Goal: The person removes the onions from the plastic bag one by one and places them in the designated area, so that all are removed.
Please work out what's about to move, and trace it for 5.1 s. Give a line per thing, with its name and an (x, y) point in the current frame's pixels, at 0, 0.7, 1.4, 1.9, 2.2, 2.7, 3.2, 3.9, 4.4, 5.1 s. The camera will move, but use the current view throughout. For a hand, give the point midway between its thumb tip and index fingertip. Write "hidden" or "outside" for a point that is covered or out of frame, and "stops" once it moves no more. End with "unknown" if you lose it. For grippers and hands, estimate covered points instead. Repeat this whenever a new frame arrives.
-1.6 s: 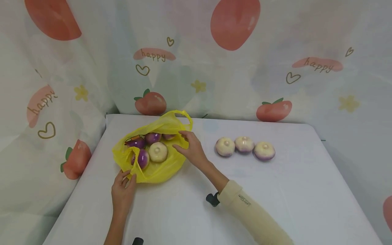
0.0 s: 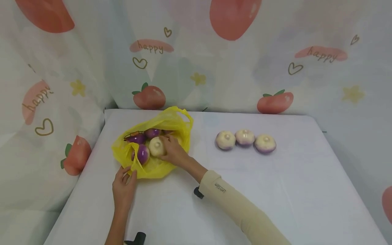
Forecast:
purple and white onion: (157, 146) (158, 145) (179, 136) (195, 137) (201, 137) (212, 135) (240, 133) (277, 133) (289, 138) (287, 146)
right hand: (166, 146) (167, 144) (189, 138) (204, 139) (210, 138) (222, 137) (250, 135) (287, 135) (299, 139) (296, 146)

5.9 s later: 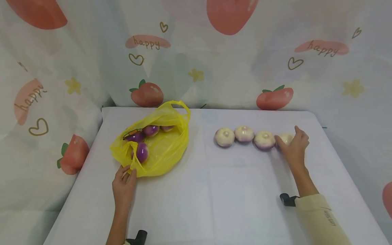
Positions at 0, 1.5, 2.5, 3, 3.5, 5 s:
purple and white onion: (140, 152) (140, 152) (140, 152) (142, 154) (145, 152) (174, 129)
right hand: (292, 132) (195, 119) (152, 143) (149, 154) (152, 152) (189, 121)

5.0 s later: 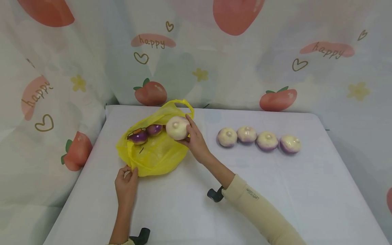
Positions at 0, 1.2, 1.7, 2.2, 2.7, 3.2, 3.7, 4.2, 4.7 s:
purple and white onion: (178, 128) (209, 142) (221, 151) (228, 157) stops
right hand: (193, 120) (218, 141) (230, 151) (236, 156) (239, 157) (239, 156) (243, 148) (228, 139) (201, 136)

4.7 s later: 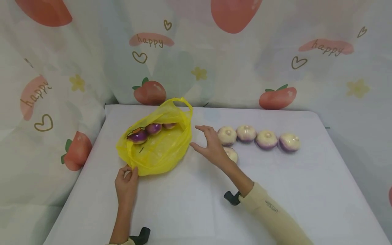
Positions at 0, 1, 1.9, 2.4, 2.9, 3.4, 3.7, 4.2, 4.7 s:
purple and white onion: (138, 136) (138, 136) (138, 136) (136, 139) (136, 141) (136, 143) (139, 145) (145, 147) (149, 146)
right hand: (200, 135) (164, 134) (151, 137) (146, 139) (144, 140) (143, 143) (145, 145) (151, 147) (156, 145)

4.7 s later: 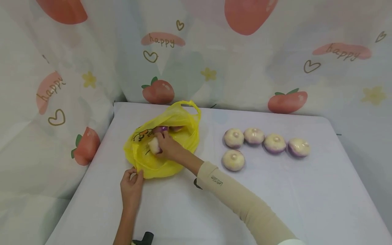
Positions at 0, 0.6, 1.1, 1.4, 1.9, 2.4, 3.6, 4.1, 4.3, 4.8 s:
purple and white onion: (156, 145) (164, 140) (176, 131) (185, 131) (200, 135) (215, 139) (256, 147) (263, 155) (263, 157) (261, 160)
right hand: (163, 144) (171, 139) (185, 133) (193, 132) (209, 135) (225, 140) (265, 148) (271, 156) (272, 158) (270, 162)

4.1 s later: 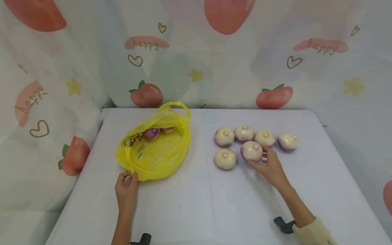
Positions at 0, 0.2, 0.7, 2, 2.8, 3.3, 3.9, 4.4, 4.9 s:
right hand: (260, 152) (261, 154) (260, 157) (261, 152) (225, 136) (185, 138) (166, 139) (159, 142) (158, 140)

